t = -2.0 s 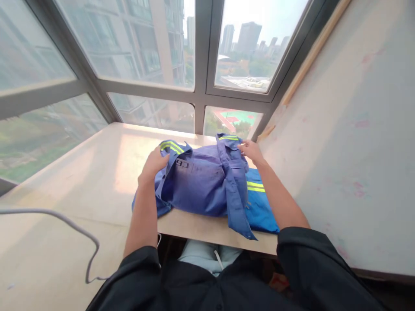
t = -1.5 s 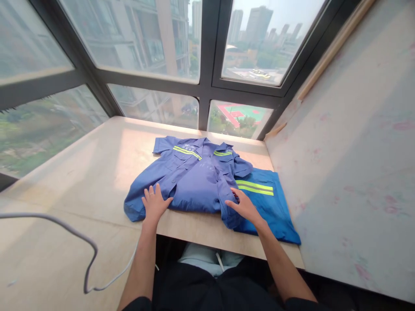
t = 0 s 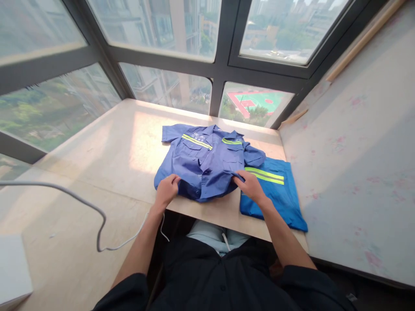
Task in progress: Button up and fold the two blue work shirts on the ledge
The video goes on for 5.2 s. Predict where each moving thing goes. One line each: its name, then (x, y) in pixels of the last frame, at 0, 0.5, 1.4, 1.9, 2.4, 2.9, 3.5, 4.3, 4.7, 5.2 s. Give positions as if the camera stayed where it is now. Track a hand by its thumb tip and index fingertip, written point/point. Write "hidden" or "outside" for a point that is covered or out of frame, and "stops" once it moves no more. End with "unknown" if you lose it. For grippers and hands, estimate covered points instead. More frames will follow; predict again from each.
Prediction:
purple-blue short-sleeved work shirt: (205, 162) (205, 166) (204, 163) (204, 162) (207, 171) (207, 173) (206, 169) (201, 153) (201, 153) (200, 158)
left hand: (178, 177)/(180, 181) (184, 178)/(181, 170) (166, 178)/(167, 179) (163, 178)/(159, 177) (166, 179)/(151, 175) (186, 201)/(197, 192) (196, 175)/(191, 165) (193, 181)/(172, 169) (184, 184)/(174, 177) (157, 188)/(151, 187)
right hand: (233, 176)/(233, 180) (236, 178)/(235, 172) (239, 172)/(242, 178) (246, 177)/(251, 182) (236, 186)/(231, 181) (223, 164)/(224, 153) (213, 151)/(219, 147) (220, 166)/(222, 155) (224, 173)/(226, 158) (224, 184)/(215, 175)

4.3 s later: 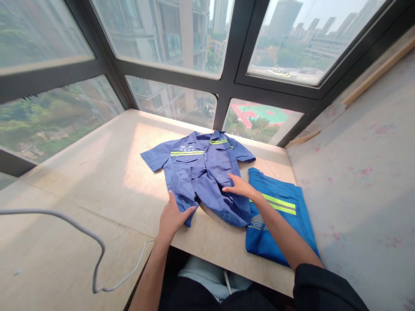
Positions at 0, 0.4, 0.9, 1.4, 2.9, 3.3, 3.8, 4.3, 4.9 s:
purple-blue short-sleeved work shirt: (204, 173) (204, 174) (202, 180) (203, 186) (203, 182) (201, 182) stops
left hand: (193, 207)/(170, 191) (182, 211)/(172, 201) (151, 216)/(145, 213) (175, 211)/(161, 202) (159, 231)/(156, 214) (145, 228)/(142, 222) (177, 225)/(179, 222) (191, 211)/(185, 199) (174, 213)/(181, 209)
right hand: (223, 189)/(226, 175) (228, 199)/(230, 181) (228, 213)/(217, 201) (230, 206)/(226, 196) (222, 205)/(229, 191) (222, 206)/(229, 192) (222, 206)/(230, 193) (223, 207)/(229, 194) (222, 208)/(226, 195)

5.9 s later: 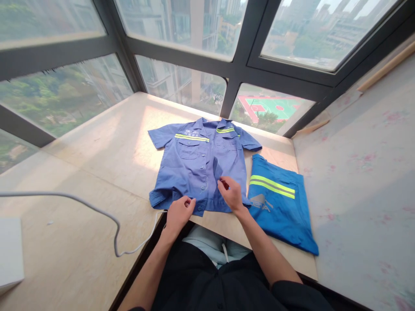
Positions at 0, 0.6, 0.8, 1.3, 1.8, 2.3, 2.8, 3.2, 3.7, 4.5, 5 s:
left hand: (194, 200)/(192, 207) (192, 209)/(181, 205) (188, 216)/(180, 211) (190, 214)/(182, 210) (198, 208)/(196, 206) (207, 202)/(203, 206) (210, 203)/(206, 208) (210, 200)/(206, 204) (209, 202)/(204, 211) (208, 201)/(205, 208) (207, 204)/(205, 207)
right hand: (218, 183)/(216, 182) (210, 210)/(206, 211) (208, 211)/(202, 206) (214, 201)/(210, 198) (216, 203)/(214, 202) (217, 204)/(214, 202) (217, 202)/(214, 203) (214, 197)/(211, 198) (213, 199)/(208, 197) (214, 206)/(205, 199) (210, 203)/(207, 198)

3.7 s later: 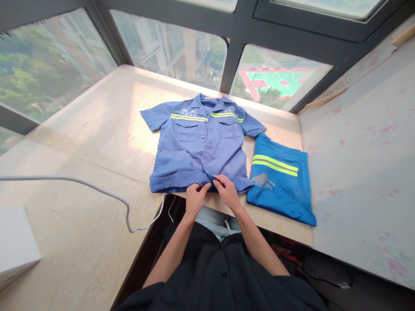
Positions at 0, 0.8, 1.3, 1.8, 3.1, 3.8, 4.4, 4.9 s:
left hand: (210, 183)/(206, 193) (209, 182)/(207, 189) (209, 186)/(207, 188) (210, 185)/(209, 190) (207, 188)/(206, 190) (207, 191)/(206, 195) (201, 191)/(199, 194) (203, 191)/(205, 186)
right hand: (215, 180)/(210, 178) (216, 187)/(207, 181) (212, 184)/(208, 180) (213, 183)/(210, 184) (214, 183)/(212, 186) (212, 184)/(211, 187) (210, 181)/(209, 181) (209, 188)/(203, 187)

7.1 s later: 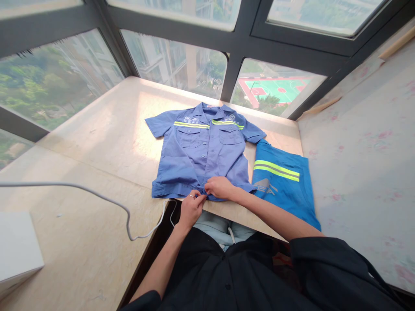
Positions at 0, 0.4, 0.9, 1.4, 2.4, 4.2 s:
purple-blue short-sleeved work shirt: (206, 149) (206, 149) (206, 149) (206, 149) (205, 152) (206, 161)
left hand: (204, 198)/(207, 197) (204, 198)/(207, 197) (202, 200)/(208, 196) (204, 200)/(208, 196) (180, 193)/(178, 183) (192, 191)/(193, 192)
right hand: (208, 191)/(207, 194) (209, 191)/(206, 189) (209, 191)/(207, 189) (208, 192)/(207, 188) (249, 189)/(242, 184) (211, 168)/(202, 163)

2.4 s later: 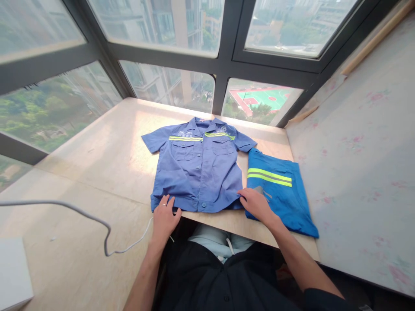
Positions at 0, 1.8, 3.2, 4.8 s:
purple-blue short-sleeved work shirt: (200, 164) (200, 172) stops
left hand: (176, 207)/(174, 197) (188, 204)/(189, 205) (197, 180)/(200, 179) (198, 188)/(202, 186)
right hand: (244, 198)/(237, 193) (207, 179)/(197, 174) (211, 184)/(200, 177) (200, 130)/(199, 129)

